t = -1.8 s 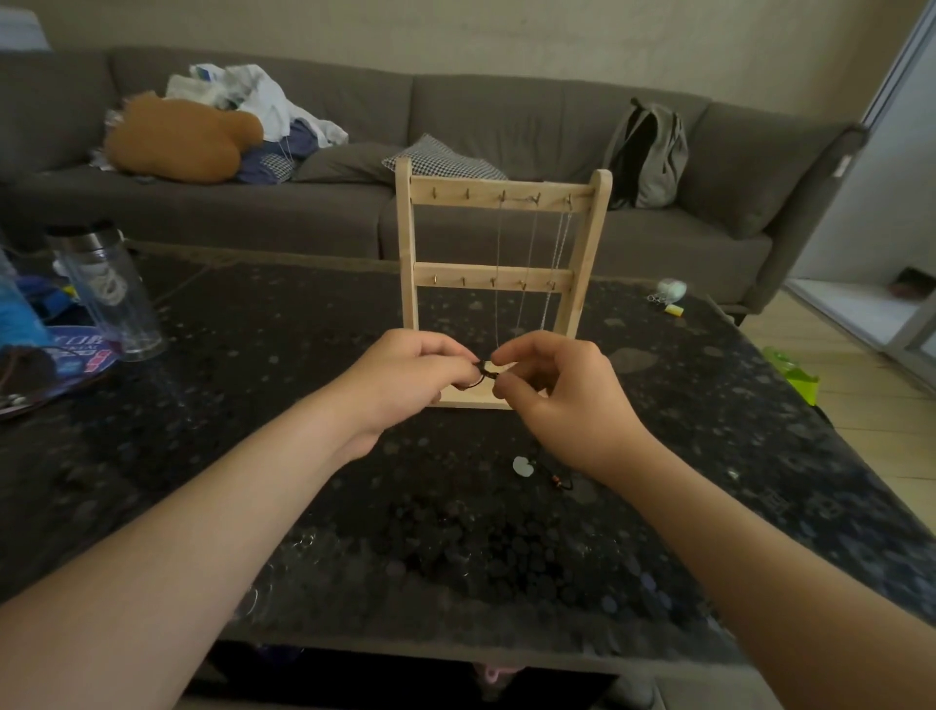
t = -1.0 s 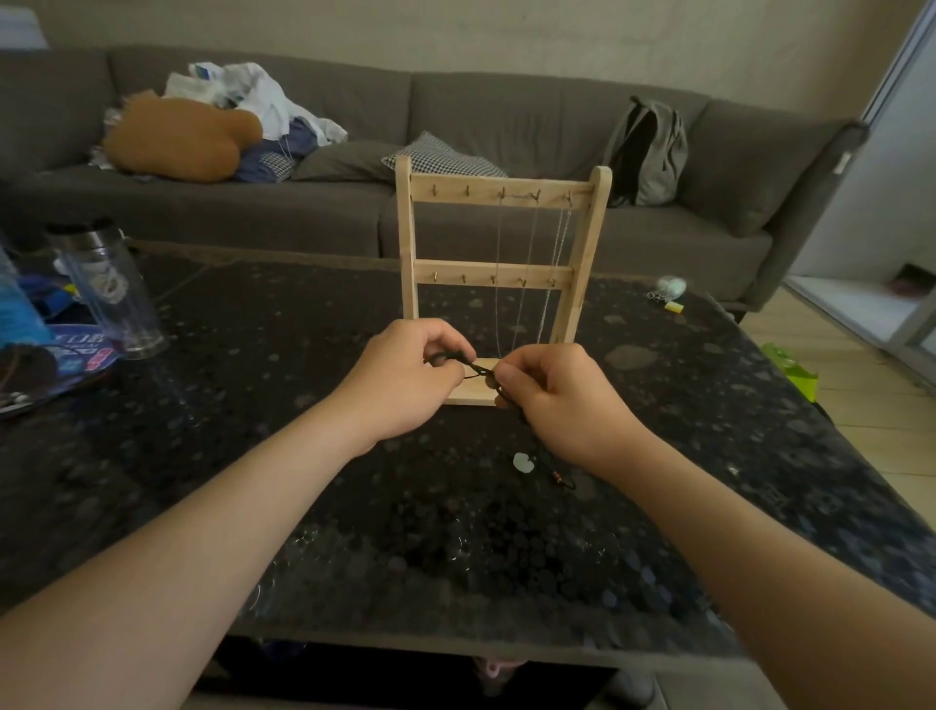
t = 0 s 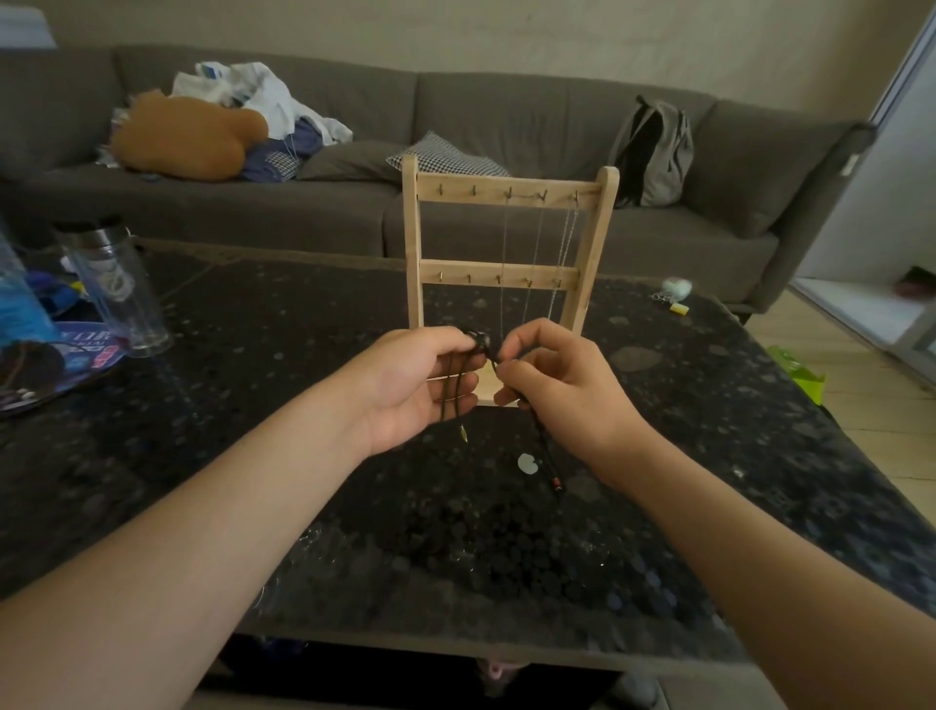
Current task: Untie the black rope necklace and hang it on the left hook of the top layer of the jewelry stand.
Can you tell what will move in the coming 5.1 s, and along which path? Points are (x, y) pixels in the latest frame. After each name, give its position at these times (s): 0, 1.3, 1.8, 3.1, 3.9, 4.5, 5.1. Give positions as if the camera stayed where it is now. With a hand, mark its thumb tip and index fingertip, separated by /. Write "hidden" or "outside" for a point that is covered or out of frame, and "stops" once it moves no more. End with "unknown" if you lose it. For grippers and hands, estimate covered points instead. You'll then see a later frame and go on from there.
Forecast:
black rope necklace with pale jade pendant: (524, 407) (533, 413) (519, 412) (521, 423) (506, 416) (504, 419) (510, 413)
black cord necklace with metal ring and clasp: (459, 381) (504, 355) (477, 366) (497, 372) (482, 378) stops
left hand: (470, 343)/(486, 349) (492, 349)/(504, 368) (474, 341)/(493, 332) (486, 360)/(507, 352) (471, 345)/(485, 339) (479, 354)/(495, 341) (464, 367)/(490, 370)
right hand: (503, 367)/(502, 361) (521, 333)/(520, 354) (523, 348)/(500, 358) (536, 341)/(536, 316) (514, 363)/(501, 362) (505, 361)/(499, 367) (554, 340)/(552, 356)

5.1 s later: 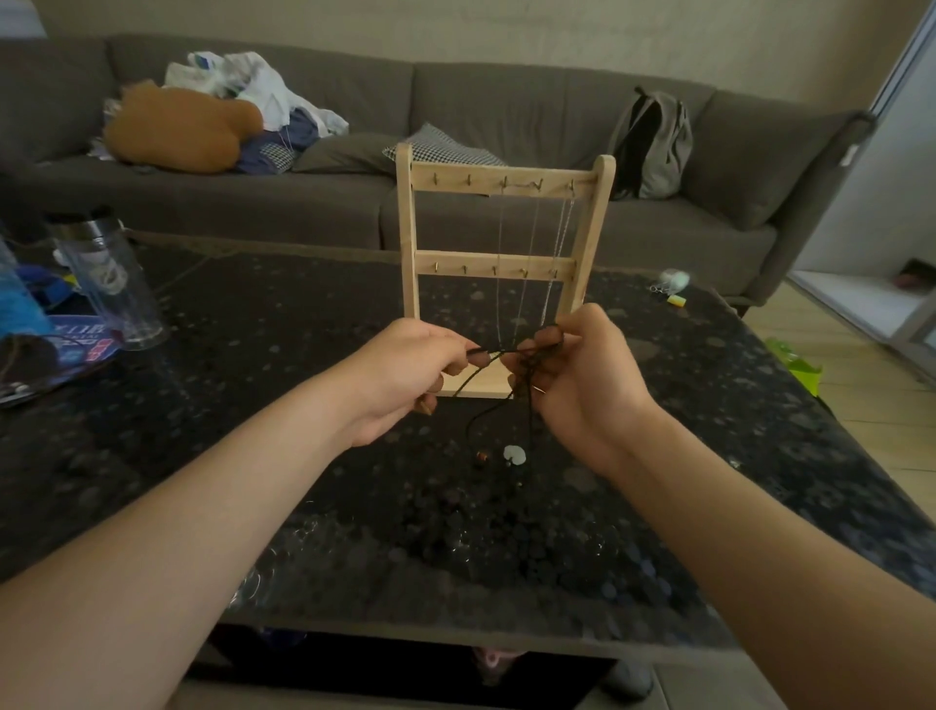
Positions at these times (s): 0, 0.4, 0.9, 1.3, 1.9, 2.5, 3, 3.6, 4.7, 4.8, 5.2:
black rope necklace with pale jade pendant: (506, 404) (513, 414) (499, 402) (487, 403) (487, 406) (487, 399) (452, 415) (440, 410) (453, 402) (451, 405) (444, 417)
black cord necklace with metal ring and clasp: (483, 366) (496, 362) (487, 375) (485, 377) (503, 373) (514, 367) (494, 378) (476, 374) (501, 390) (495, 390) (503, 379)
left hand: (460, 358)/(486, 361) (499, 339)/(498, 352) (470, 370)/(456, 383) (445, 367)/(449, 393) (464, 360)/(473, 377) (476, 319)/(503, 342) (472, 343)/(489, 358) (440, 318)/(451, 347) (450, 314)/(482, 390) (455, 313)/(486, 403) (453, 378)/(489, 390)
right hand: (550, 330)/(548, 346) (499, 331)/(489, 351) (516, 339)/(511, 369) (504, 338)/(505, 350) (545, 343)/(538, 353) (530, 351)/(526, 352) (519, 353)/(507, 336) (497, 341)/(488, 365) (512, 363)/(593, 234) (505, 370)/(579, 232) (535, 351)/(572, 311)

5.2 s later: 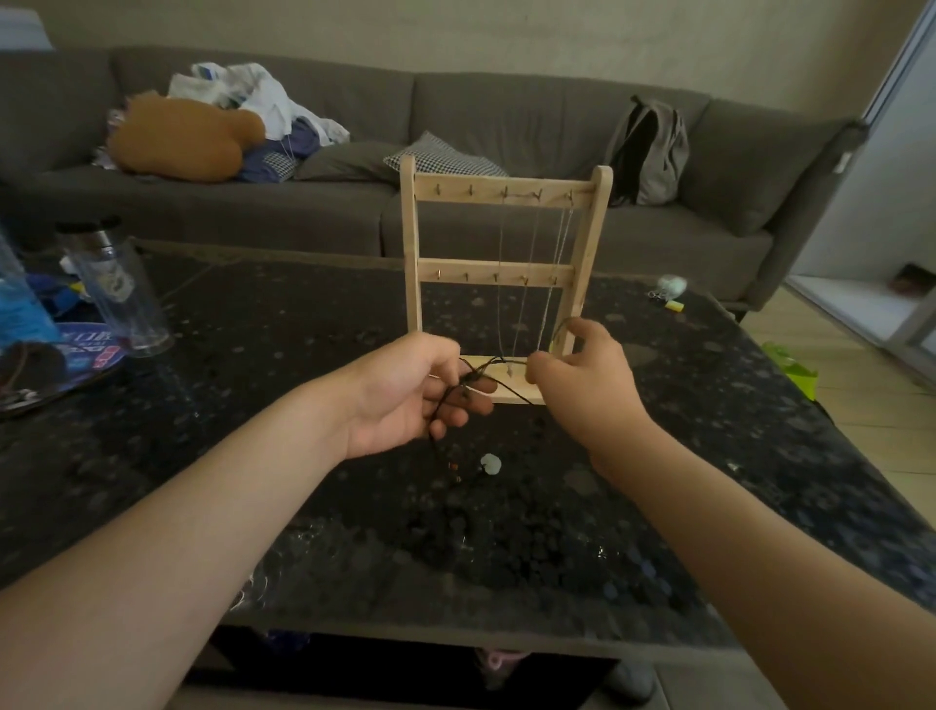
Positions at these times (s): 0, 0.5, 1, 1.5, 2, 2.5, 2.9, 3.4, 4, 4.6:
black rope necklace with pale jade pendant: (448, 422) (447, 430) (451, 435) (452, 433) (454, 435) (470, 426) (478, 383) (479, 417) (474, 411) (471, 410)
black cord necklace with metal ring and clasp: (505, 384) (508, 400) (515, 426) (516, 418) (512, 423) (511, 426) (517, 414) (514, 417) (501, 429) (517, 404)
left hand: (456, 383)/(491, 395) (474, 395)/(492, 374) (466, 386)/(479, 383) (470, 369)/(476, 367) (478, 376)/(483, 366) (482, 373)/(495, 371) (485, 391)/(478, 380) (488, 355)/(494, 361) (478, 363)/(476, 336) (462, 359)/(484, 351)
right hand: (536, 356)/(572, 317) (527, 349)/(496, 323) (501, 376)/(477, 362) (517, 362)/(510, 342) (503, 354)/(488, 364) (502, 371)/(497, 381) (512, 360)/(511, 363) (506, 359)/(500, 368) (509, 364)/(496, 372) (507, 330)/(487, 361)

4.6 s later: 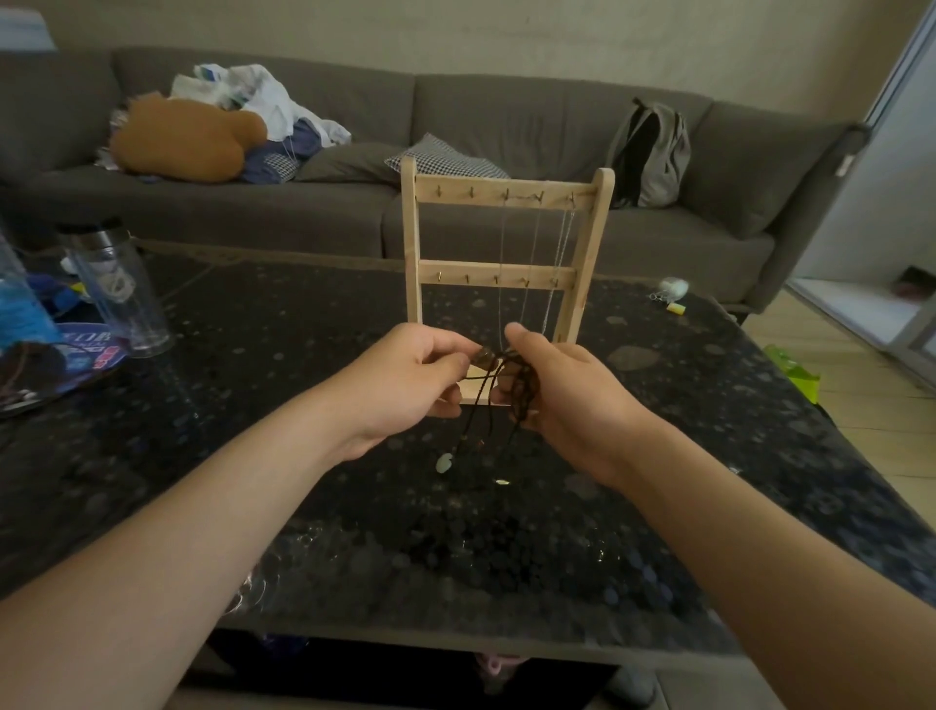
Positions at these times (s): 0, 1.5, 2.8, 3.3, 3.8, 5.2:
black rope necklace with pale jade pendant: (471, 413) (461, 435) (445, 430) (433, 428) (434, 434) (423, 426)
left hand: (462, 362)/(485, 353) (470, 361)/(495, 365) (478, 351)/(486, 361) (475, 353)/(476, 357) (478, 375)/(478, 373) (465, 390)/(498, 379)
right hand: (508, 332)/(488, 364) (510, 361)/(478, 356) (491, 367)/(494, 356) (496, 370)/(494, 373) (507, 357)/(499, 378) (538, 397)/(543, 421)

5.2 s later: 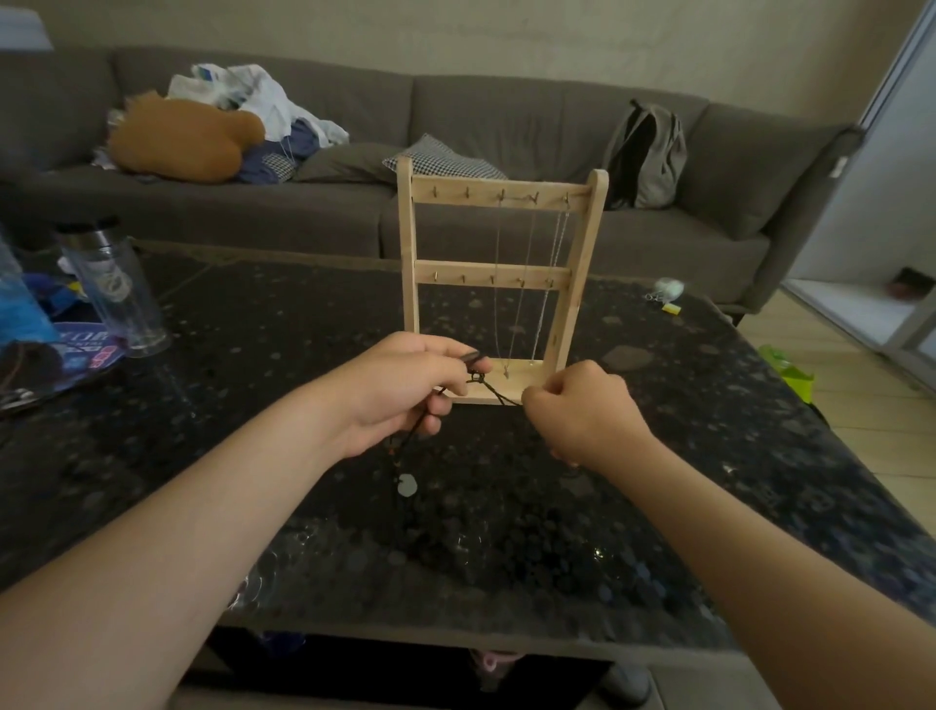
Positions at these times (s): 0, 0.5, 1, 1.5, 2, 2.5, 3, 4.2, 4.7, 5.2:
black rope necklace with pale jade pendant: (418, 425) (421, 432) (432, 414) (425, 415) (425, 405) (430, 415) (438, 408) (475, 421) (457, 406) (449, 404)
black cord necklace with metal ring and clasp: (500, 395) (509, 420) (498, 395) (498, 387) (492, 396) (483, 408) (486, 376) (489, 347) (445, 314) (428, 348)
left hand: (460, 389)/(493, 378) (485, 362)/(502, 381) (466, 353)/(481, 373) (448, 351)/(461, 361) (433, 338)/(448, 352) (435, 330)/(439, 350) (411, 316)/(426, 314) (442, 300)/(446, 356) (440, 332)/(450, 242) (426, 373)/(417, 230)
right hand: (532, 396)/(538, 420) (506, 359)/(478, 338) (506, 353)/(513, 344) (519, 330)/(533, 328) (514, 367)/(516, 370) (514, 450)/(500, 412) (506, 407)/(512, 409) (554, 337)/(523, 376) (502, 379)/(507, 371) (524, 416)/(553, 429)

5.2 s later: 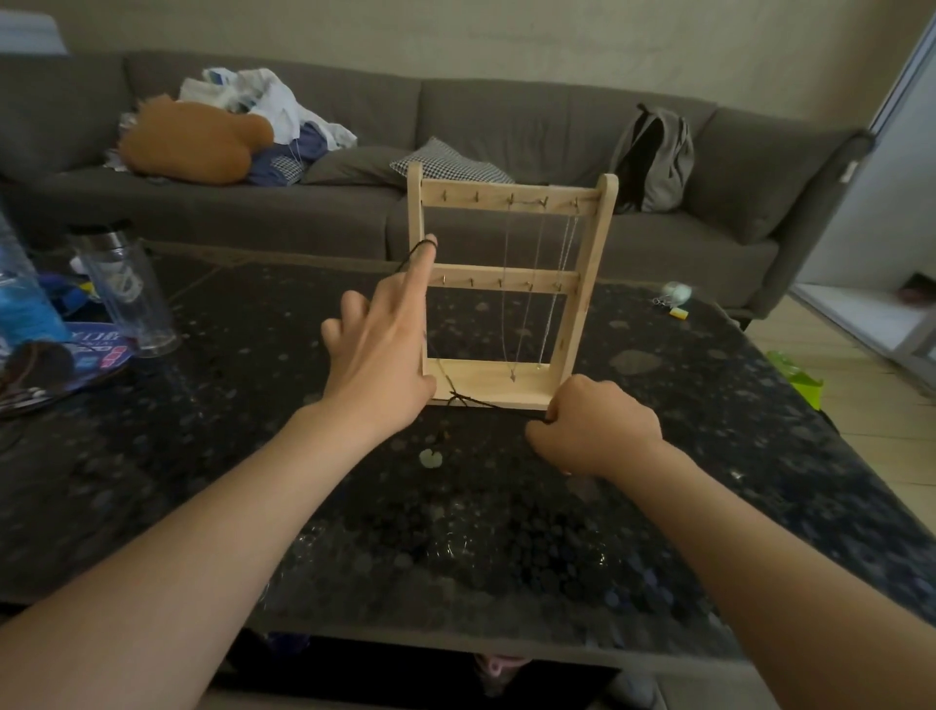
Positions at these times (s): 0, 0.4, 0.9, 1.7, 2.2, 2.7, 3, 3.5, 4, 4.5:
black rope necklace with pale jade pendant: (456, 407) (469, 390) (487, 400) (483, 408) (475, 414) (424, 406) (433, 399) (416, 473) stops
black cord necklace with metal ring and clasp: (436, 351) (433, 326) (497, 318) (504, 310) (525, 320) (550, 382) (552, 379) (526, 371) (507, 352) (512, 352)
left hand: (433, 376)/(426, 233) (438, 339)/(425, 218) (475, 327)/(498, 232) (492, 347)/(507, 212) (490, 360)/(495, 265) (449, 315)/(469, 322) (439, 307)/(449, 337) (473, 420)/(485, 423) (496, 406)/(500, 429) (464, 301)/(486, 317)
right hand: (531, 420)/(560, 434) (546, 340)/(527, 360) (504, 334)/(494, 369) (480, 342)/(477, 377) (517, 324)/(490, 364) (580, 307)/(534, 327) (579, 304)/(531, 326) (552, 315)/(509, 316) (586, 285)/(555, 270) (556, 337)/(555, 331)

